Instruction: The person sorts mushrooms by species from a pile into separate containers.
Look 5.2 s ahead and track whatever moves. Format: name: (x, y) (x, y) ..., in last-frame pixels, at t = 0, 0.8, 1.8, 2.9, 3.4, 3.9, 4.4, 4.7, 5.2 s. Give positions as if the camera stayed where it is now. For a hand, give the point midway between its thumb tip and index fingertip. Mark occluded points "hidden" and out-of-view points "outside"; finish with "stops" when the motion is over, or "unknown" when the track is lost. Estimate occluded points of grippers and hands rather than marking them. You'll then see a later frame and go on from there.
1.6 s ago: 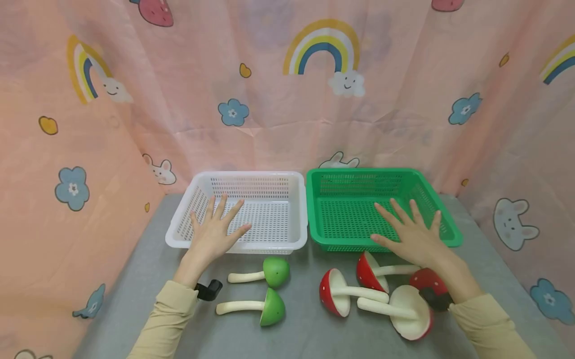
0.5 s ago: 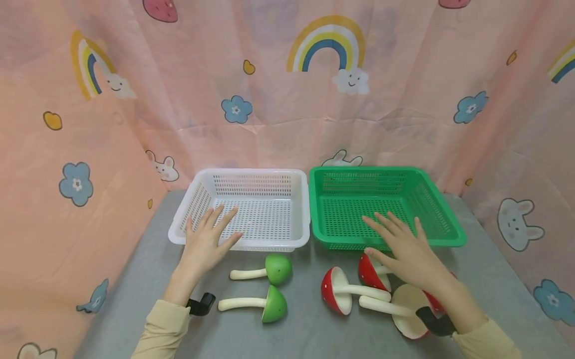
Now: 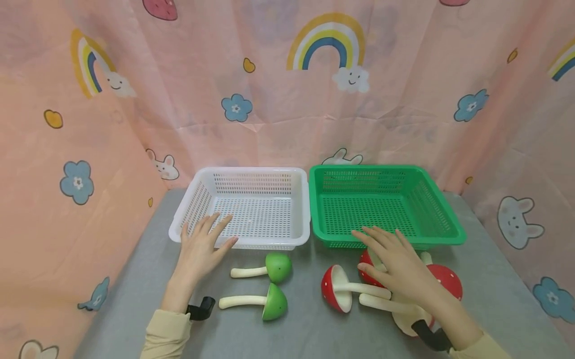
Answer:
red toy mushroom with white spots: (343, 288) (343, 288) (338, 289) (321, 264) (300, 235) (279, 220) (268, 218) (269, 222) (264, 225)
left hand: (243, 227) (236, 235) (234, 239) stops
right hand: (362, 249) (349, 281) (352, 283) (339, 261) (318, 235) (295, 220) (282, 216) (282, 219) (277, 223)

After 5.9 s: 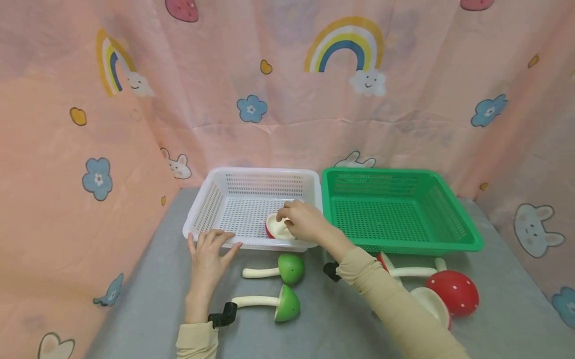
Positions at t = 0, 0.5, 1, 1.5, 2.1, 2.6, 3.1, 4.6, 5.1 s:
red toy mushroom with white spots: (429, 308) (429, 308) (429, 308) (429, 308) (429, 308) (429, 308) (421, 309) (397, 314) (371, 286)
right hand: (292, 221) (307, 229) (330, 241) (355, 254) (385, 283) (394, 300) (396, 306) (384, 304) (367, 272)

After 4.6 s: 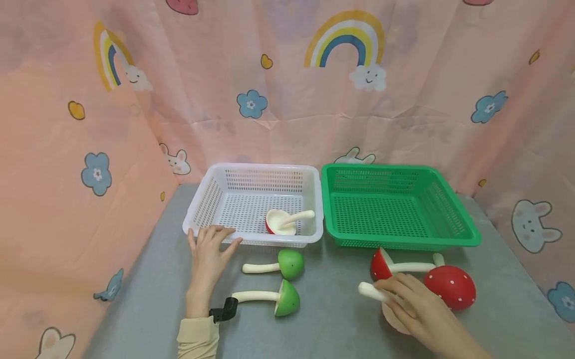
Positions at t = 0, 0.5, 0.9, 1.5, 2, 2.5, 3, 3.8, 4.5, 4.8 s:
red toy mushroom with white spots: (398, 307) (373, 282) (353, 260) (327, 237) (313, 220) (304, 199) (294, 194) (291, 203) stops
right hand: (383, 299) (366, 268) (349, 246) (323, 222) (310, 206) (302, 185) (295, 178) (292, 187) (298, 190) (307, 194)

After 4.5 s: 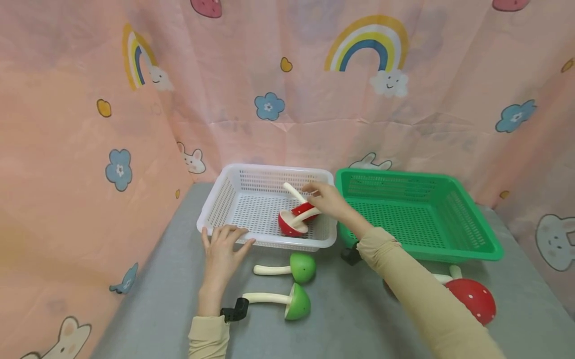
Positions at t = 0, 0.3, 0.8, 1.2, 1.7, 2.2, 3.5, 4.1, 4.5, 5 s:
right hand: (313, 194) (322, 198) (338, 206) (356, 213) (382, 231) (404, 253) (405, 276) (406, 279) (405, 282) (404, 291)

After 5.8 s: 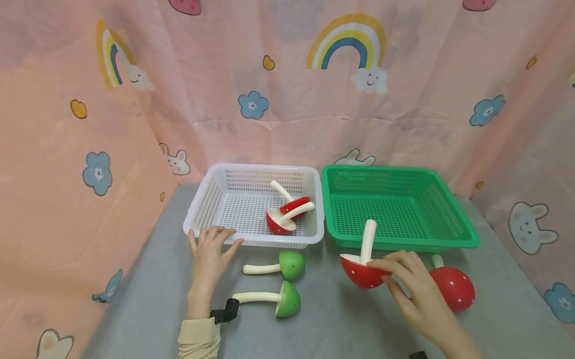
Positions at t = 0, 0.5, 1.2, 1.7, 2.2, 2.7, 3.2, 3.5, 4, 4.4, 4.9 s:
red toy mushroom with white spots: (365, 266) (339, 245) (303, 229) (276, 220) (258, 218) (252, 221) stops
right hand: (382, 273) (358, 250) (322, 230) (293, 219) (271, 215) (260, 219) (257, 223) (264, 223) (282, 226) (304, 229) (335, 236)

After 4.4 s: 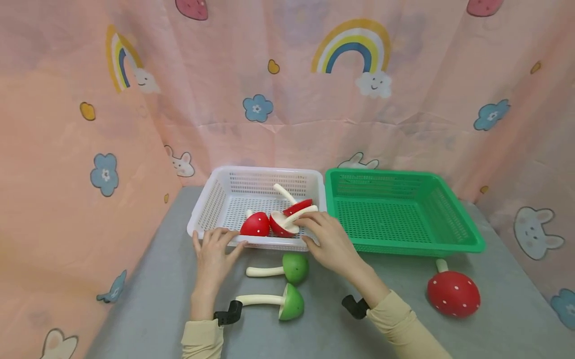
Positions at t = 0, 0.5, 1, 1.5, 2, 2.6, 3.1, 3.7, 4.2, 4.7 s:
red toy mushroom with white spots: (453, 292) (453, 292) (453, 292) (453, 292) (453, 292) (451, 291) (452, 290) (449, 290) (438, 286) (419, 284)
right hand: (307, 231) (339, 238) (369, 253) (399, 264) (425, 272) (445, 286) (447, 290) (447, 290) (434, 287) (416, 286)

